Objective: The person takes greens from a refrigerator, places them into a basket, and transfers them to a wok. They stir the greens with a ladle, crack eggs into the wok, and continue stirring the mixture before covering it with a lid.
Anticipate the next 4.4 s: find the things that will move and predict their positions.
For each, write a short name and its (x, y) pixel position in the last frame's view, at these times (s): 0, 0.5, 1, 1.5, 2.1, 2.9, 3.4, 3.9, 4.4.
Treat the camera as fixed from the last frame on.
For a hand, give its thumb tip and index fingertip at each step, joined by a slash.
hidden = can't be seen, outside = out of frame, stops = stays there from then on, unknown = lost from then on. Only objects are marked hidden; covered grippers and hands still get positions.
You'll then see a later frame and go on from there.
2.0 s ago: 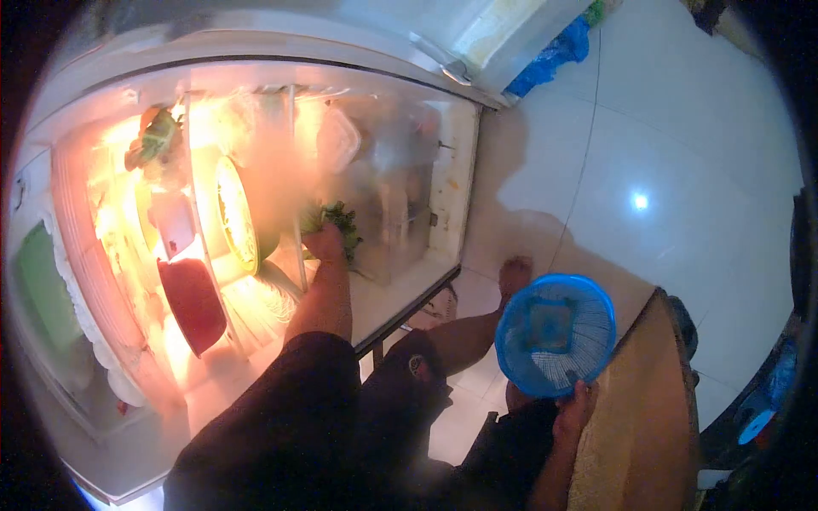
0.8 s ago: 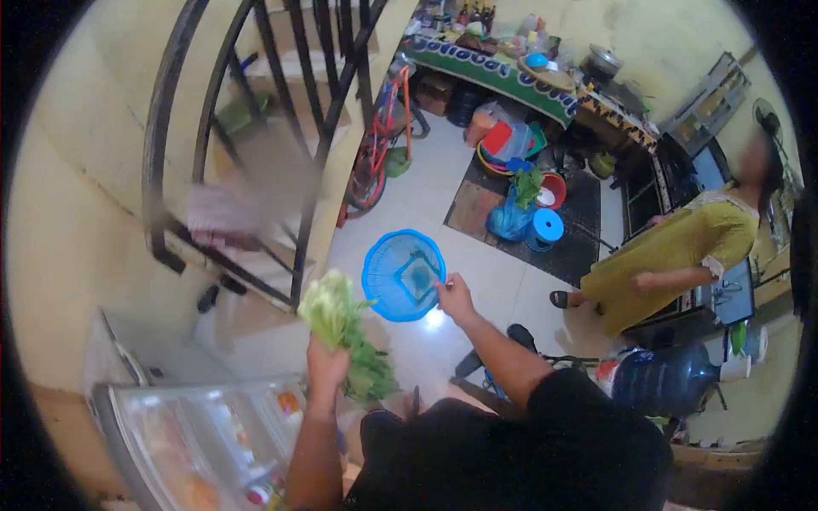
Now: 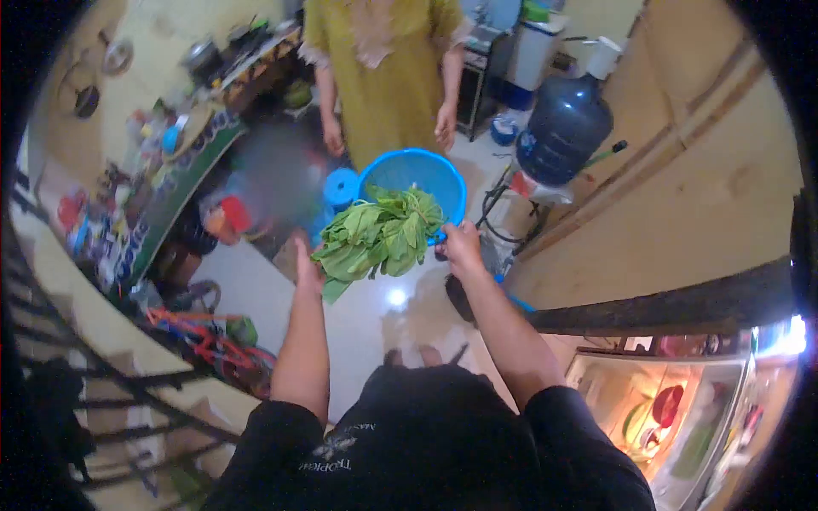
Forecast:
bunch of leafy greens: (377, 238) (358, 206) (317, 203) hidden hidden hidden hidden hidden hidden
long metal ladle: hidden hidden hidden hidden (708, 92) (694, 81) stops
left hand: (306, 238)/(332, 238) (389, 208)/(400, 205) (361, 273)/(370, 269) unknown
right hand: (440, 226)/(443, 225) (422, 215)/(425, 214) (586, 374)/(579, 367) (628, 247)/(622, 243) (669, 154)/(663, 156) (692, 95)/(693, 92) stops

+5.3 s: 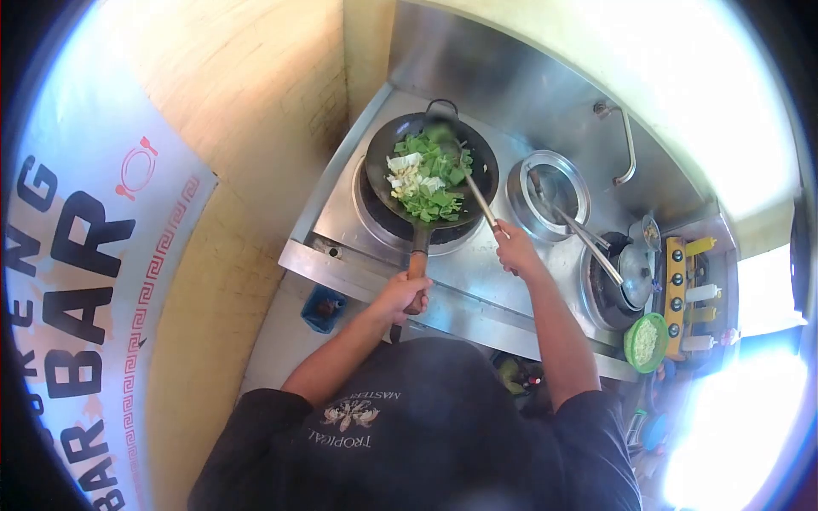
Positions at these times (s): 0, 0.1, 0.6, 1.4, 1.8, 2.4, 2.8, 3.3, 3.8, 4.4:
long metal ladle: (474, 189) (475, 200) (470, 192) (488, 242) (460, 162) (511, 195) (480, 170) (459, 220) (432, 193) (465, 239)
right hand: (503, 229)/(503, 218) (506, 236)/(505, 227) (500, 248)/(499, 227) (538, 292)/(530, 268) (485, 224)/(484, 202) (573, 244)/(556, 221) (507, 232)/(509, 213) (505, 268)/(501, 248) (472, 238)/(468, 221) (522, 289)/(514, 263)

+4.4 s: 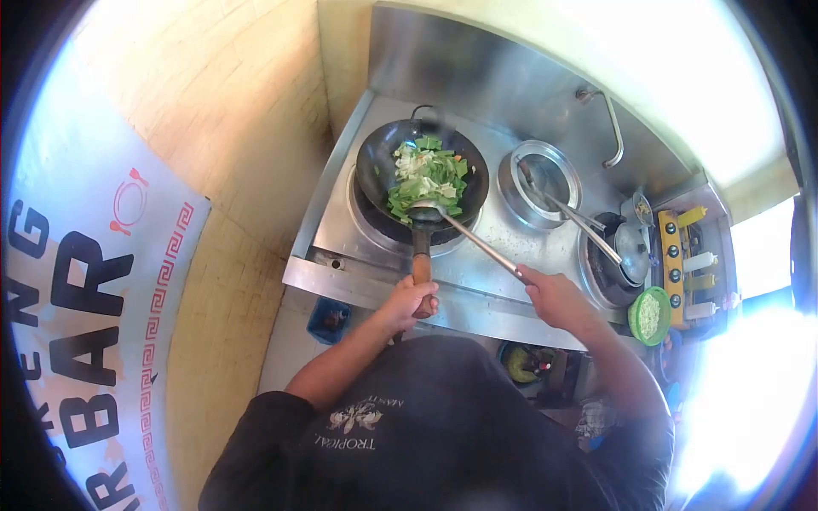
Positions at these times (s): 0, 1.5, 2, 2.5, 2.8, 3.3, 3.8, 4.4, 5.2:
long metal ladle: (477, 240) (502, 199) (476, 186) (463, 199) (452, 212) (475, 227) (462, 207) (454, 213) (456, 183)
left hand: (436, 283)/(430, 280) (435, 280)/(431, 278) (425, 280)/(423, 277) (425, 279)/(422, 276) (432, 283)/(430, 283) (431, 281)/(427, 278) (437, 284)/(433, 283) (421, 279)/(418, 276) (474, 202)/(503, 225)
right hand: (530, 281)/(520, 256) (570, 236)/(550, 220) (505, 223)/(505, 205) (496, 243)/(490, 224) (496, 253)/(489, 235) (520, 266)/(507, 245) (516, 257)/(509, 233) (491, 263)/(487, 240) (500, 250)/(497, 225)

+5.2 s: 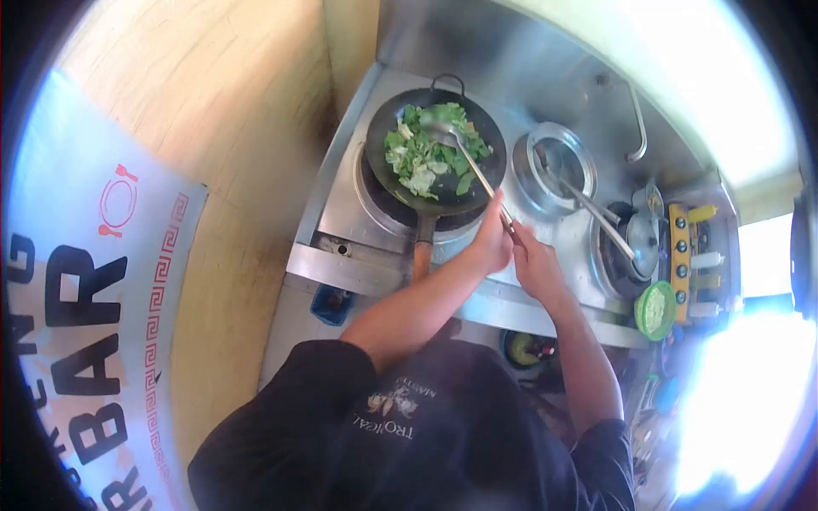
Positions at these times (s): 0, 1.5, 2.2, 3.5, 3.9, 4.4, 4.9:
long metal ladle: (477, 171) (467, 213) (449, 208) (482, 202) (537, 193) (483, 186) (472, 183)
left hand: (496, 193)/(523, 218) (444, 271)/(440, 272) (442, 272)/(439, 272) (464, 280)/(461, 282) (455, 274)/(452, 274) (439, 272)/(437, 269) (439, 270)/(437, 268)
right hand: (522, 247)/(520, 220) (514, 271)/(506, 245) (493, 264)/(487, 236) (536, 251)/(523, 228) (595, 231)/(577, 212) (518, 227)/(516, 217) (508, 234)/(500, 210)

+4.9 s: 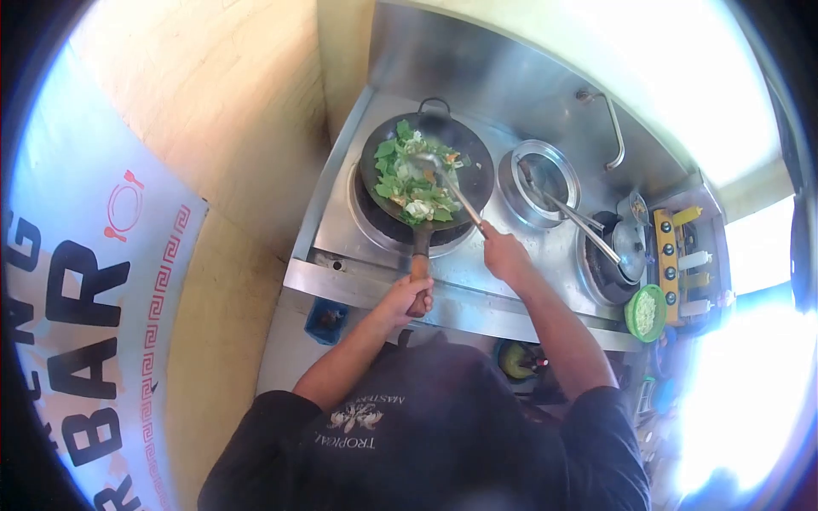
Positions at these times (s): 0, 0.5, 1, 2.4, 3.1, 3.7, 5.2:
long metal ladle: (459, 197) (482, 230) (457, 167) (482, 204) (508, 210) (475, 189) (479, 217)
left hand: (430, 280)/(428, 279) (437, 281)/(433, 281) (410, 267)/(420, 277) (439, 285)/(438, 285) (447, 287)/(444, 287) (433, 283)/(431, 278) (453, 286)/(449, 288)
right hand: (495, 243)/(486, 221) (538, 276)/(528, 257) (482, 219)/(479, 199) (518, 259)/(513, 236) (566, 249)/(548, 230) (506, 221)/(506, 205) (528, 265)/(520, 239)

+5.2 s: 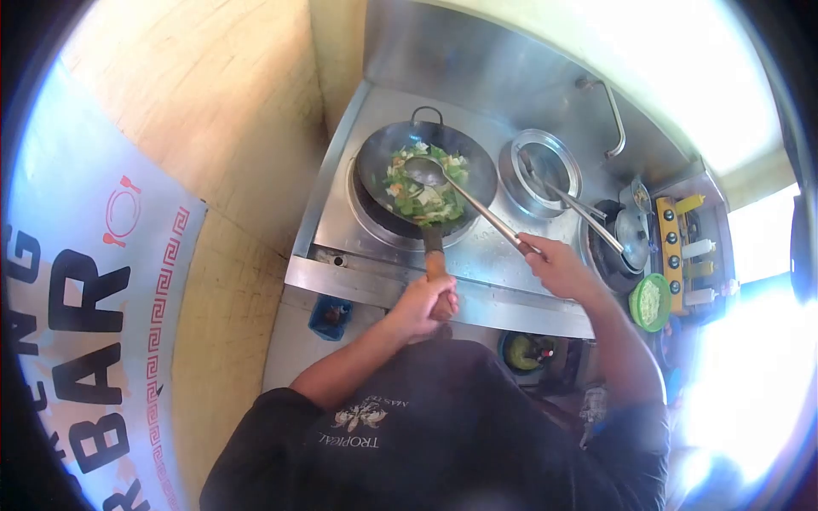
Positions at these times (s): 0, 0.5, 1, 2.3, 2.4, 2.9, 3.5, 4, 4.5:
long metal ladle: (479, 208) (455, 196) (475, 228) (504, 204) (486, 189) (476, 200) (476, 190) (482, 205) (501, 179)
left hand: (455, 279)/(451, 281) (436, 274)/(432, 272) (437, 274)/(434, 274) (436, 275)/(434, 277) (431, 275)/(429, 275) (427, 276)/(425, 274) (447, 286)/(445, 287) (430, 276)/(428, 275) (446, 226)/(446, 217)
right hand: (530, 256)/(521, 230) (496, 252)/(488, 230) (537, 276)/(526, 261) (556, 244)/(541, 225) (534, 239)/(525, 221) (521, 242)/(514, 220) (524, 237)/(516, 215) (525, 252)/(518, 230) (531, 269)/(532, 237)

